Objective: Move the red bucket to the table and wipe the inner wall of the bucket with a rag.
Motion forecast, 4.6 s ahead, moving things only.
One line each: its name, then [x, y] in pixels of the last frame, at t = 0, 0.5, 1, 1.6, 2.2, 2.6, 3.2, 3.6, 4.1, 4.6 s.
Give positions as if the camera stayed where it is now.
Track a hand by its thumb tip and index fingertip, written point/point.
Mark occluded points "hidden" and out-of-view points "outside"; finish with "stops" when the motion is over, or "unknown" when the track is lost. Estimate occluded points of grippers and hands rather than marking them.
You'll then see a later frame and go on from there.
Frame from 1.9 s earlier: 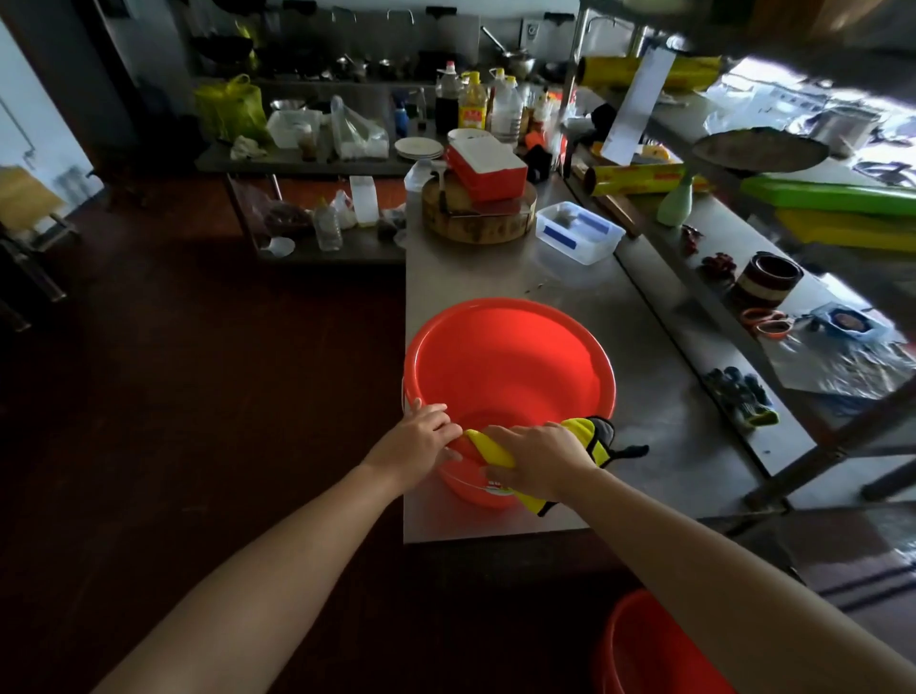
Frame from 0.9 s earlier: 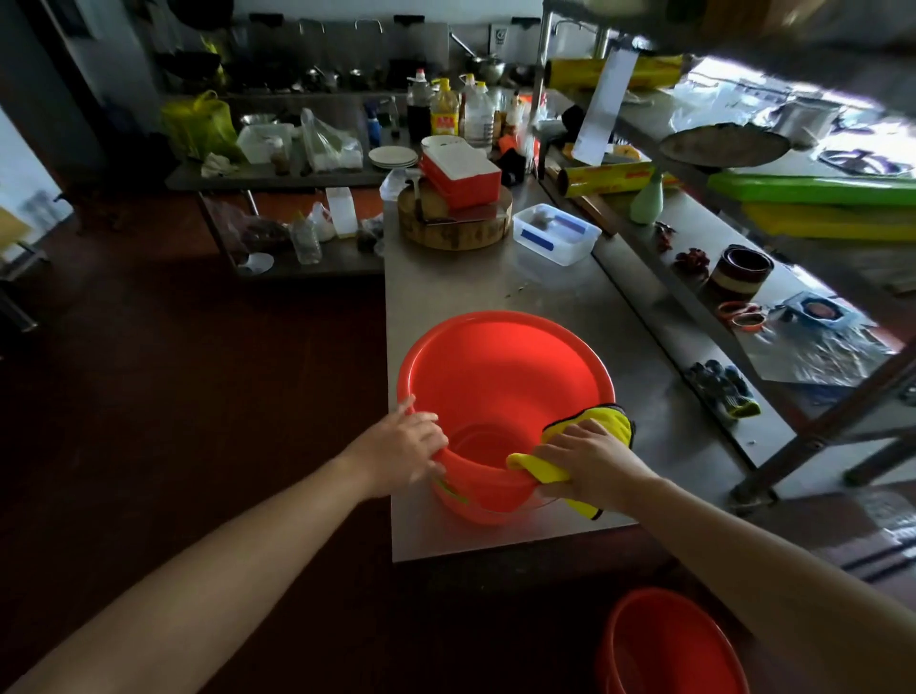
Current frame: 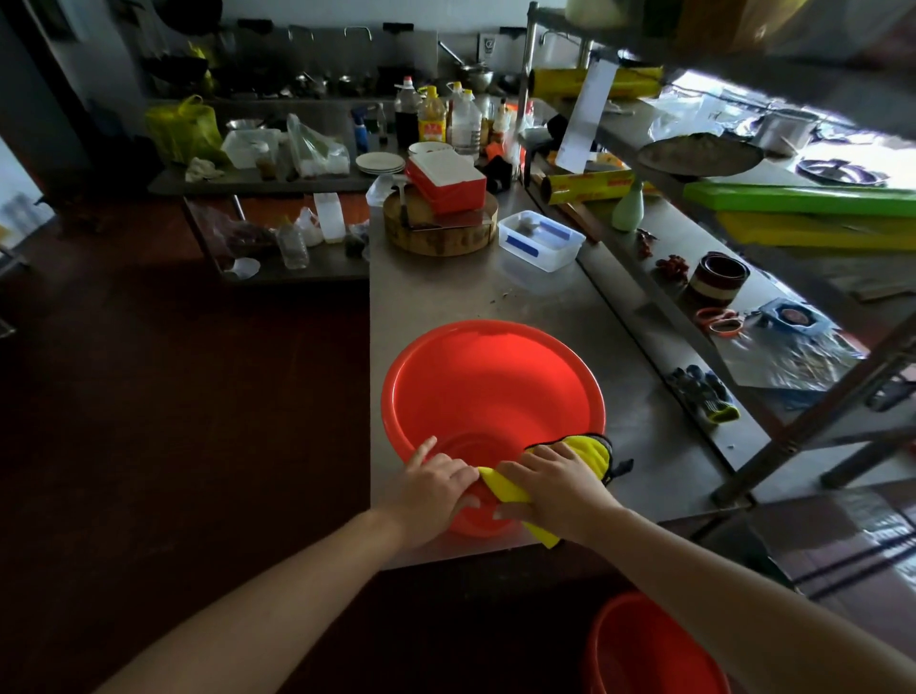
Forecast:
large red plastic bucket: [492, 416] [497, 417] [505, 421] [504, 419] [504, 413] [502, 411] [498, 411] [497, 403] [502, 401] [512, 406]
yellow rag with black trim: [554, 479] [557, 477] [568, 481] [557, 483] [534, 488] [541, 474] [519, 481] [515, 476] [543, 467] [563, 458]
left hand: [474, 493]/[473, 472] [479, 502]/[479, 473] [461, 503]/[469, 471] [468, 499]/[470, 472] [461, 489]/[460, 463] [429, 460]/[439, 440] [438, 463]/[445, 445] [461, 472]/[460, 448] [447, 474]/[466, 442] [465, 457]/[468, 442]
right hand: [497, 510]/[503, 466] [497, 505]/[504, 465] [517, 512]/[516, 476] [500, 511]/[504, 470] [511, 518]/[493, 457] [542, 505]/[526, 452] [512, 499]/[506, 447] [518, 485]/[506, 444] [537, 497]/[520, 434] [554, 492]/[535, 436]

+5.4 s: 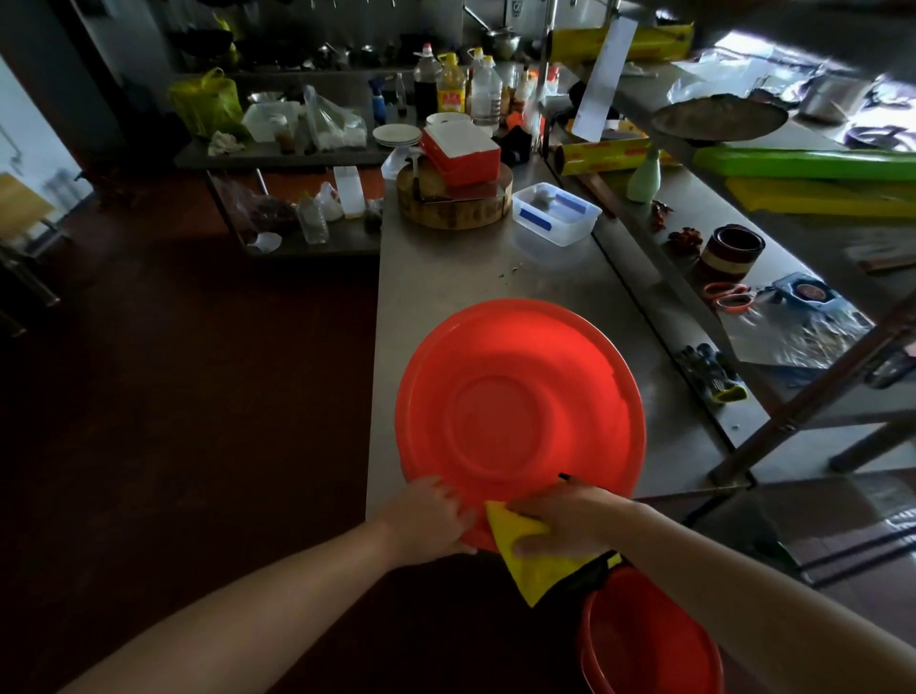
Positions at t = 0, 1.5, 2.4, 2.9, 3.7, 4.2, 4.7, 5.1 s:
large red plastic bucket: [518, 424] [527, 444] [525, 417] [528, 437] [524, 437] [529, 434] [555, 441] [538, 441]
yellow rag with black trim: [544, 551] [565, 490] [546, 457] [562, 461] [535, 529] [545, 519] [527, 478] [536, 515]
left hand: [468, 556]/[456, 516] [472, 565]/[438, 527] [485, 540]/[461, 524] [456, 567]/[446, 533] [481, 593]/[451, 561] [487, 590]/[456, 559] [457, 562]/[453, 537] [476, 573]/[449, 543]
right hand: [519, 549]/[513, 502] [515, 495]/[523, 472] [500, 462]/[506, 453] [525, 470]/[535, 461] [498, 527]/[509, 503] [501, 519]/[509, 499] [491, 473]/[501, 459] [494, 514]/[505, 491]

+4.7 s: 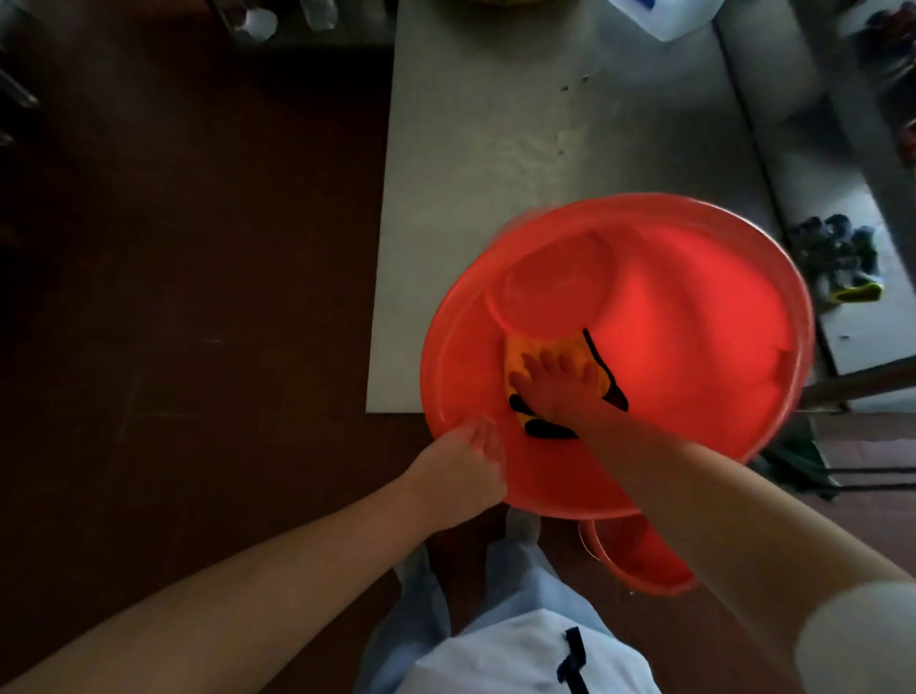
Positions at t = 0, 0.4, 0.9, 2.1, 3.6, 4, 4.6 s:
large red plastic bucket: [608, 351] [586, 354] [587, 358] [570, 340] [580, 323] [583, 325] [569, 325]
yellow rag with black trim: [560, 379] [565, 432] [572, 447] [557, 455] [568, 389] [568, 363] [564, 349]
left hand: [463, 481]/[460, 452] [483, 501]/[454, 463] [485, 497]/[451, 474] [451, 451]/[428, 421] [451, 446]/[444, 420] [455, 455]/[450, 432] [493, 491]/[457, 437]
right hand: [516, 371]/[530, 352] [513, 427]/[530, 396] [519, 437]/[537, 406] [515, 516]/[524, 428] [511, 374]/[538, 361] [518, 371]/[520, 340] [520, 359]/[524, 338]

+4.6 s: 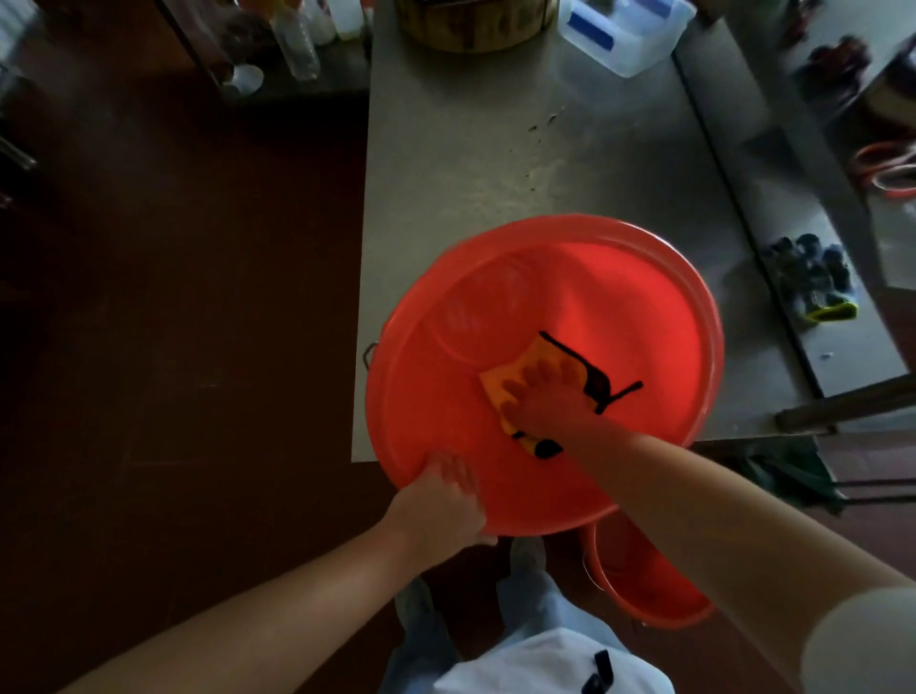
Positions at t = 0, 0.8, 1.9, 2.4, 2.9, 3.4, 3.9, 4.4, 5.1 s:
large red plastic bucket: [542, 369] [549, 378] hidden [539, 365] [543, 366] [545, 349] [544, 380] [538, 379] [514, 320]
yellow rag with black trim: [544, 389] [589, 432] hidden [547, 437] [551, 439] [532, 393] [529, 463] [561, 469] [533, 427]
left hand: [476, 545]/[437, 490] [472, 520]/[431, 508] unknown
right hand: [500, 402]/[504, 379] [535, 452]/[547, 414] unknown

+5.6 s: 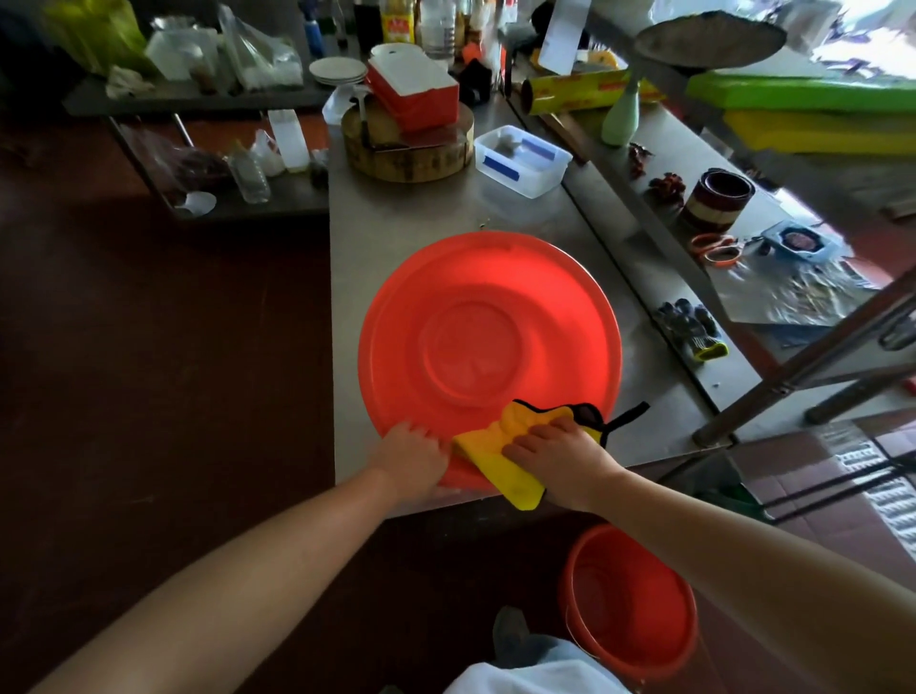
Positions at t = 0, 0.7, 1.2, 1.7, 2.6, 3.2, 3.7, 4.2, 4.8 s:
large red plastic bucket: [490, 359] [527, 383] [524, 383] [520, 379] [525, 387] [531, 398] [533, 413] [536, 403] [528, 383]
yellow rag with black trim: [521, 448] [527, 450] [543, 386] [525, 417] [559, 451] [572, 460] [536, 457] [520, 429] [543, 466]
left hand: [459, 487]/[436, 446] [475, 517]/[443, 489] [465, 515]/[447, 475] [483, 500]/[457, 472] [493, 528]/[457, 497] [484, 532]/[446, 500] [454, 524]/[436, 508] [453, 535]/[426, 506] [479, 516]/[443, 485]
right hand: [549, 480]/[511, 449] [499, 458]/[498, 439] [517, 409]/[514, 381] [501, 431]/[503, 410] [513, 473]/[525, 444] [527, 483]/[538, 453] [500, 472]/[506, 443] [485, 444]/[495, 422] [499, 481]/[510, 454]

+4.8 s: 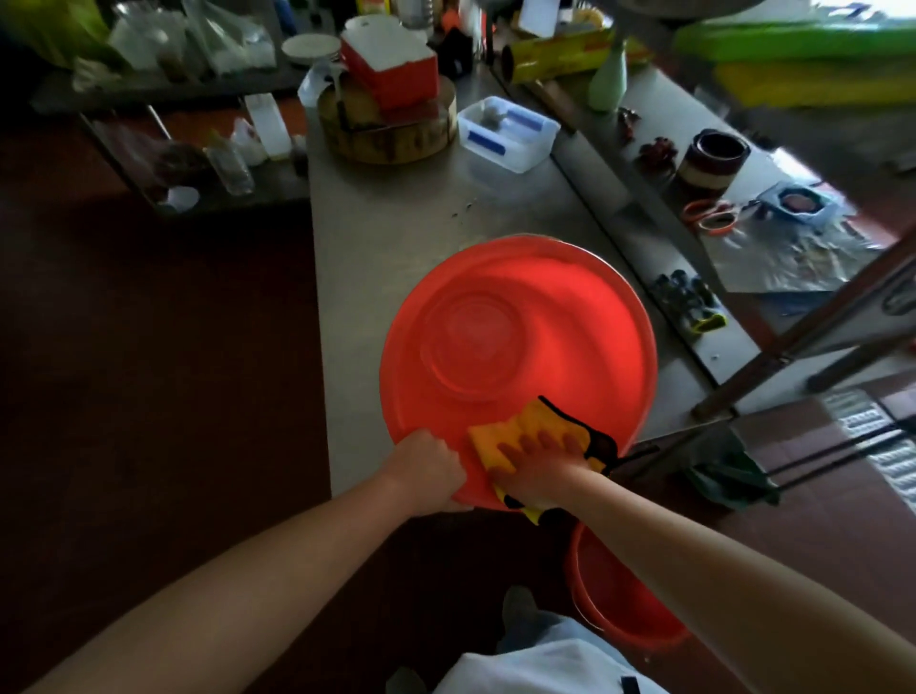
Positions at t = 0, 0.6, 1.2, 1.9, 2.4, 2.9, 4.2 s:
large red plastic bucket: [517, 369] [517, 363] [516, 358] [486, 358] [490, 352] [510, 360] [531, 381]
yellow rag with black trim: [537, 452] [518, 416] [516, 425] [534, 433] [535, 428] [537, 447] [536, 413]
left hand: [472, 508]/[434, 478] [480, 496]/[444, 480] [478, 496]/[437, 481] [374, 443]/[371, 420] [424, 460]/[419, 453] [474, 495]/[442, 463] [468, 512]/[447, 490]
right hand: [493, 470]/[503, 441] [483, 438]/[494, 420] [482, 446]/[485, 421] [548, 499]/[515, 450] [551, 489]/[520, 441] [507, 468]/[508, 441] [503, 430]/[509, 400]

